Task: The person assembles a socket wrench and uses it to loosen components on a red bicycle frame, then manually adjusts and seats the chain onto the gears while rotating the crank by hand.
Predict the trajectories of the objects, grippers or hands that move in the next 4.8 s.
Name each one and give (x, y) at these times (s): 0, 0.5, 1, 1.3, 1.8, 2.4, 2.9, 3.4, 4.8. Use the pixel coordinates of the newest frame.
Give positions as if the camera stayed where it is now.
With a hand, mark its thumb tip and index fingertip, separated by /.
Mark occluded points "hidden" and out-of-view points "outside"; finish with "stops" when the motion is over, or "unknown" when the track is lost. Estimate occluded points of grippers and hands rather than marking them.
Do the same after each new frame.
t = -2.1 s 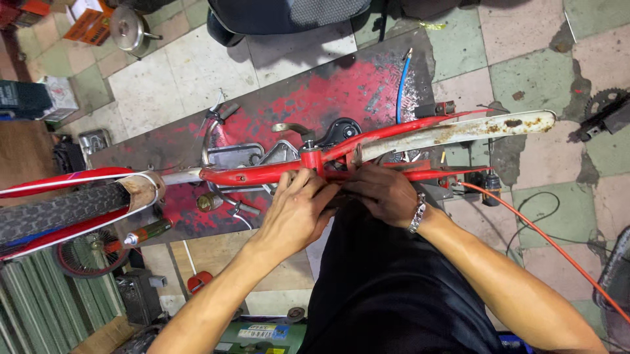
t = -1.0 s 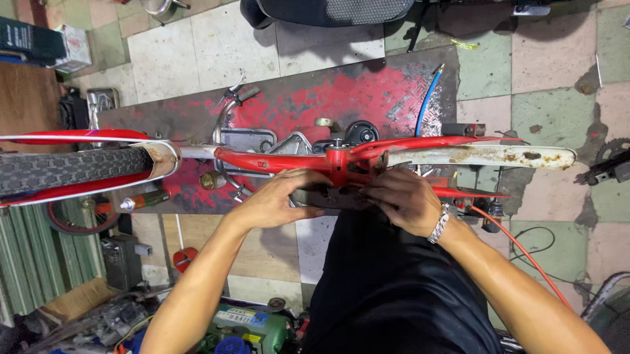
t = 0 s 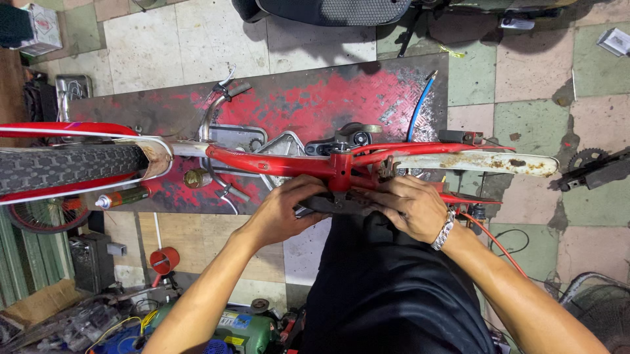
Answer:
metal bicycle crank arm: (354, 129) (330, 130) (330, 127) (360, 127) (347, 129) (314, 142) (323, 132) (334, 124) (317, 123)
left hand: (324, 217)/(325, 190) (334, 222)/(331, 195) (341, 219)/(329, 193) (335, 217)/(325, 187) (326, 200)/(323, 188) (327, 218)/(319, 182) (320, 212)/(319, 174) (315, 209)/(317, 177) (313, 213)/(320, 181)
right hand: (382, 210)/(371, 193) (372, 214)/(368, 201) (372, 212)/(364, 196) (384, 203)/(379, 190) (360, 202)/(353, 192) (360, 200)/(350, 177) (360, 199)/(354, 183) (356, 195)/(352, 172) (355, 193)/(348, 178)

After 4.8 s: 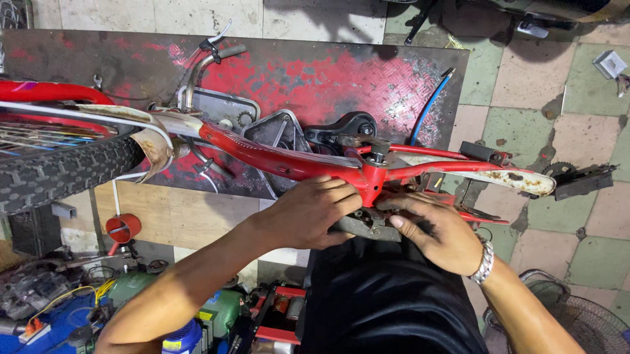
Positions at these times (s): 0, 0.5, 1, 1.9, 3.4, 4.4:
metal bicycle crank arm: (362, 142) (358, 141) (356, 142) (363, 142) (378, 147) (354, 145)
left hand: (347, 243)/(358, 208) (338, 240)/(346, 205) (328, 235)/(334, 204) (347, 251)/(358, 207) (371, 246)/(367, 212) (368, 250)/(358, 219)
right hand: (394, 224)/(384, 204) (398, 230)/(397, 209) (406, 231)/(407, 213) (404, 234)/(390, 226) (393, 241)/(398, 221) (386, 241)/(385, 226)

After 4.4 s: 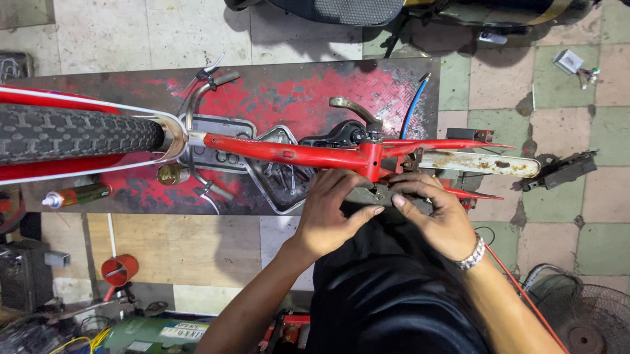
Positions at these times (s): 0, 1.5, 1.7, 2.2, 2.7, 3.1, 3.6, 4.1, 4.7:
metal bicycle crank arm: (356, 108) (370, 104) stops
dark bicycle chain: (378, 190) hidden hidden (368, 178) stops
black and orange screwdriver: hidden (331, 199) (331, 199) (326, 201) (386, 224) (433, 226) (439, 199) (426, 197) (498, 181)
left hand: (379, 211)/(366, 183) (314, 228)/(301, 219) (325, 219)/(317, 215) (340, 215)/(336, 212) (395, 249)/(394, 241) (473, 282)/(473, 269) (369, 212)/(357, 202) (352, 196)/(329, 181) (353, 202)/(328, 192)
right hand: (394, 204)/(391, 191) (418, 202)/(415, 170) (410, 204)/(413, 170) (400, 227)/(422, 200) (401, 241)/(401, 241) (451, 250)/(442, 236) (465, 214)/(447, 191) (451, 204)/(431, 201) (534, 187)/(508, 169)

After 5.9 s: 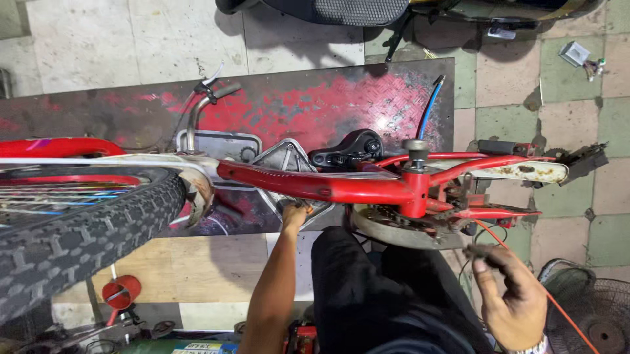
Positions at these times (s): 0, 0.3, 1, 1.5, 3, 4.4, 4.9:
metal bicycle crank arm: (416, 148) (416, 148) (383, 143) (384, 139) (385, 145) (379, 144) (379, 142)
left hand: (311, 198)/(309, 203) (327, 238)/(326, 237) (385, 214)/(384, 199) (424, 246)/(428, 203) (395, 241)/(397, 202) (380, 248)/(381, 212) (383, 242)/(384, 208)
right hand: (474, 263)/(471, 250) (456, 226)/(436, 208) (455, 221)/(432, 195) (454, 229)/(447, 184) (485, 214)/(450, 163) (440, 223)/(420, 216) (451, 235)/(429, 200)

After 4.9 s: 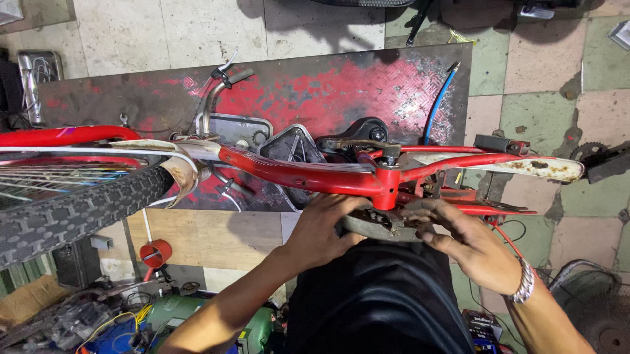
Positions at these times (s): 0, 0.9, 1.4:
right hand: (427, 236)/(412, 200) (418, 254)/(405, 214) (422, 253)/(412, 218)

